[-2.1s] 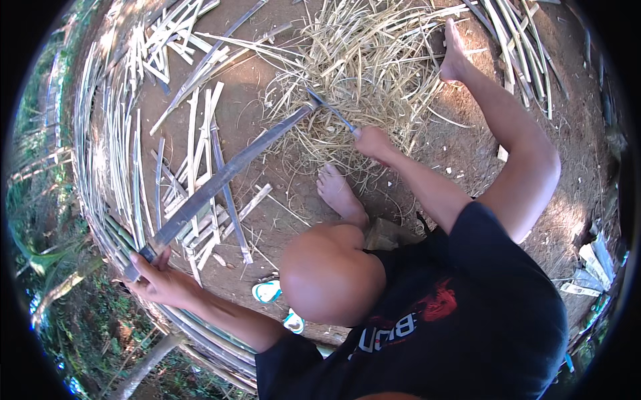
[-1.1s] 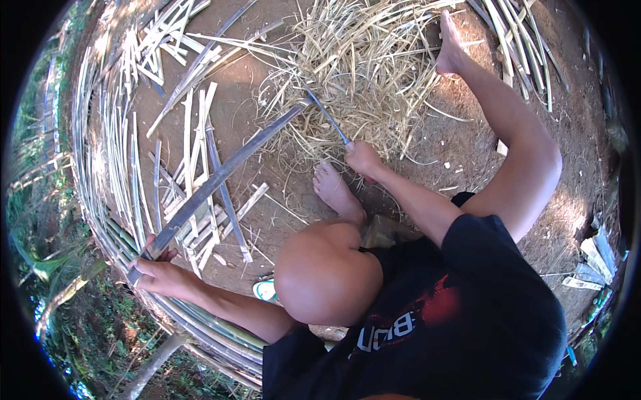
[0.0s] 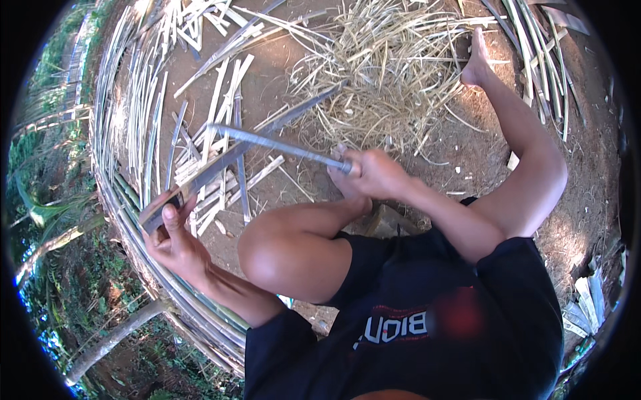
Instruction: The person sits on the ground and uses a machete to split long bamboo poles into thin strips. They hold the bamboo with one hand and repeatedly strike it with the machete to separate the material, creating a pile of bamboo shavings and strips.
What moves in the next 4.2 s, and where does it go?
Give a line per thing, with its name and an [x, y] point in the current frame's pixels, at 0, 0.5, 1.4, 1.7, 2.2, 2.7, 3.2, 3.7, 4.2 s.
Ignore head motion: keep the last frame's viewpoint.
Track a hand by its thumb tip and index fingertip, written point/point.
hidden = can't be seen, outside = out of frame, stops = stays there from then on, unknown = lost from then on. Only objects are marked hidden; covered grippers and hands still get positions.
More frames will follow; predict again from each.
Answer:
machete with red-tipped handle: [295, 151] [368, 110] [380, 110] [367, 93] [237, 145] [266, 156] [273, 158] [255, 204] [257, 203]
long bamboo strip: [240, 148] [246, 136] [230, 120] [226, 105] [225, 127] [232, 159] [241, 164] [247, 168] [243, 177]
left hand: [163, 207]/[165, 196] [156, 206]/[156, 194] [108, 177]/[127, 164] [124, 139]/[134, 124] [147, 166]/[145, 164] [170, 204]/[167, 202] [181, 224]/[175, 222] [185, 228]/[180, 228] [193, 235]/[187, 232]
right hand: [356, 168]/[354, 165] [380, 133]/[381, 136] [386, 139]/[393, 141] [374, 136]/[382, 138] [301, 188]/[307, 174] [314, 191]/[324, 185] [329, 202]/[333, 196] [330, 199]/[329, 192] [336, 208]/[331, 198]

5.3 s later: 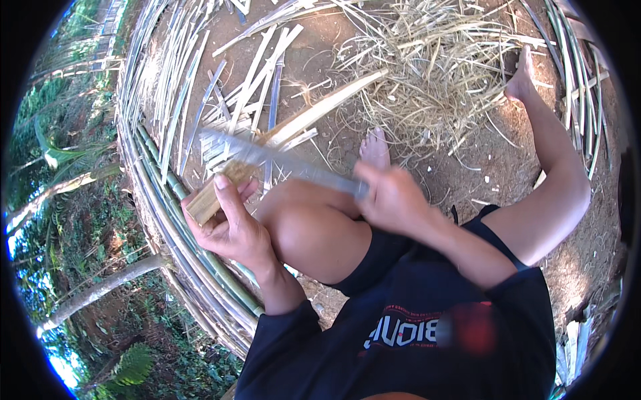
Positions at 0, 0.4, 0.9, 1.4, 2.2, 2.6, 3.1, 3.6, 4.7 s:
machete with red-tipped handle: [298, 167] [309, 158] [335, 132] [365, 114] [333, 144] [377, 107] [377, 104] [361, 110] [410, 102]
long bamboo strip: [282, 134] [287, 137] [284, 135] [288, 126] [284, 131] [291, 124] [290, 122] [291, 123] [295, 112]
left hand: [218, 180]/[213, 180] [217, 182]/[213, 187] [215, 182]/[212, 185] [214, 180]/[209, 183] [204, 193]/[199, 194] [202, 189]/[206, 186] [194, 191]/[199, 186] [194, 194]/[176, 196] [181, 177]/[170, 171]
right hand: [364, 183]/[368, 174] [371, 186]/[369, 179] [383, 166]/[382, 159] [395, 149]/[394, 144] [382, 160]/[372, 148] [403, 140]/[400, 137] [398, 129]/[396, 129] [401, 126]/[399, 124] [417, 127]/[420, 125]

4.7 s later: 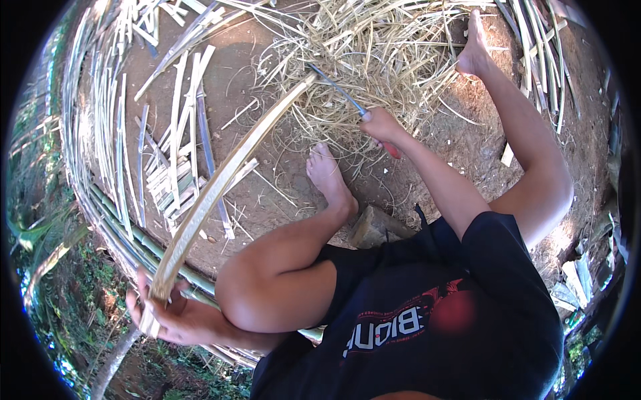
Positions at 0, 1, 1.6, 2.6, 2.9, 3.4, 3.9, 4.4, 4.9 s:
machete with red-tipped handle: [351, 101] [267, 201] [293, 204] [276, 259] [304, 222] [290, 228] [301, 192] [340, 145] [366, 123]
long bamboo strip: [221, 180] [229, 206] [225, 270] [257, 293] [264, 284] [259, 265] [249, 243] [247, 229] [245, 209]
left hand: [146, 305]/[133, 294] [128, 307]/[140, 277] [182, 382]/[151, 348] [229, 395]/[204, 375] [229, 395]/[205, 376] [218, 389]/[193, 368] [207, 379]/[184, 357] [195, 364]/[169, 342] [167, 355]/[155, 341]
right hand: [364, 128]/[367, 125] [323, 223]/[330, 212] [336, 239]/[347, 230] [348, 270]/[351, 264] [358, 245]/[359, 238] [359, 231]/[347, 221] [353, 214]/[351, 206] [371, 174]/[372, 171] [381, 143]/[380, 141]

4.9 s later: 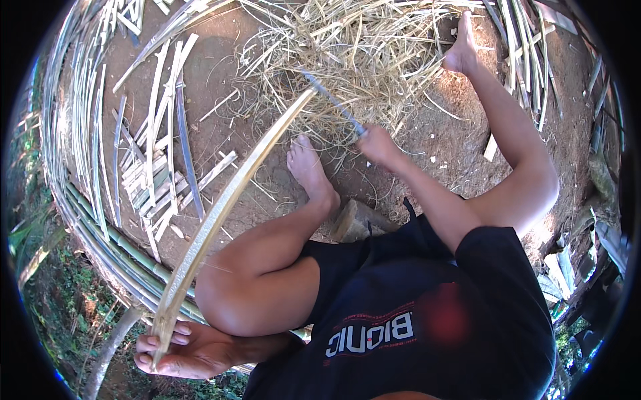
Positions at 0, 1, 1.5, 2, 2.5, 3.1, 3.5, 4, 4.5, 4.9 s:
machete with red-tipped handle: [348, 116] [328, 108] [312, 128] [353, 103] [362, 109] [332, 123] [334, 124] [327, 122] [275, 181] [327, 129]
long bamboo strip: [225, 203] [220, 188] [221, 189] [225, 185] [219, 199] [216, 206] [216, 209] [214, 211] [212, 219] [214, 212]
left hand: [152, 369]/[137, 354] [140, 358]/[124, 339] [141, 356]/[128, 337] [141, 349]/[130, 330] [141, 347]/[132, 322] [144, 340]/[134, 323] [148, 348]/[138, 324] [147, 344]/[140, 319] [152, 356]/[144, 331] [151, 348]/[146, 325]
right hand: [363, 137]/[362, 135] [355, 126]/[354, 125] [349, 149]/[347, 144] [375, 130]/[372, 124] [376, 135]/[380, 136] [359, 150]/[357, 150] [364, 150]/[361, 147] [362, 141]/[360, 139] [334, 186]/[325, 177] [358, 152]/[356, 149]

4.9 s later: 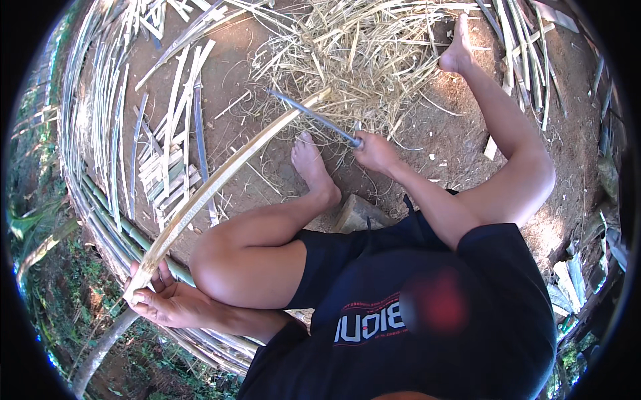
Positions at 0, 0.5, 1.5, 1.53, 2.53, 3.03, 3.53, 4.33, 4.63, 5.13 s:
machete with red-tipped handle: [330, 126] [333, 118] [302, 150] [302, 151] [322, 126] [346, 111] [233, 194] [249, 258] [253, 247] [256, 271]
long bamboo strip: [216, 181] [212, 186] [214, 187] [215, 188] [221, 176] [195, 197] [177, 212] [240, 276] [246, 275] [258, 273]
left hand: [135, 295]/[137, 277] [136, 300]/[133, 280] [138, 301]/[146, 288] [138, 300]/[146, 288] [136, 295]/[131, 285] [133, 294]/[115, 274] [124, 292]/[101, 264] [210, 342]/[172, 326] [228, 354]/[190, 339] [241, 367]/[196, 343]
right hand: [359, 148]/[357, 145] [352, 145]/[355, 145] [345, 180]/[342, 175] [344, 178]/[341, 174] [362, 147]/[361, 142] [361, 142]/[367, 141] [301, 229]/[307, 218] [328, 261]/[330, 250] [333, 263]/[334, 253] [340, 260]/[346, 250]

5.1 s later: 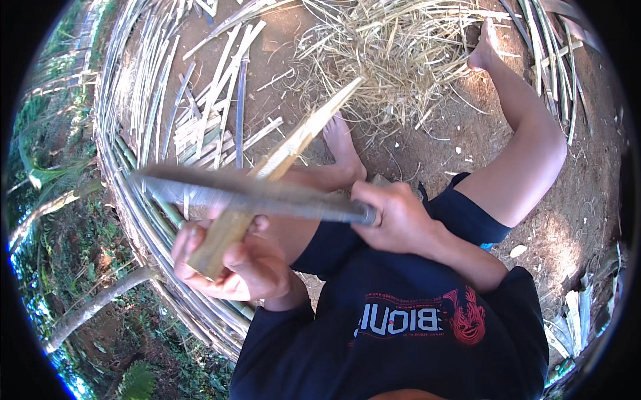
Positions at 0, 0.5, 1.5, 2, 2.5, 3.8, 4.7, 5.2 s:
machete with red-tipped handle: [272, 198] [297, 189] [334, 142] [278, 175] [372, 109] [404, 99] [404, 99] [399, 99]
long bamboo strip: [277, 164] [281, 171] [269, 148] [264, 134] [260, 130] [339, 6] [352, 52] [239, 36]
left hand: [227, 265]/[190, 232] [220, 266]/[187, 240] [175, 252]/[167, 228] [160, 232]/[153, 208] [158, 227]/[154, 202] unknown
right hand: [357, 212]/[364, 201] [365, 215]/[369, 206] [379, 163]/[375, 157] [349, 185]/[348, 172] [392, 139]/[391, 138] [345, 116]/[348, 118] [383, 84]/[379, 92] [404, 121]/[417, 112]

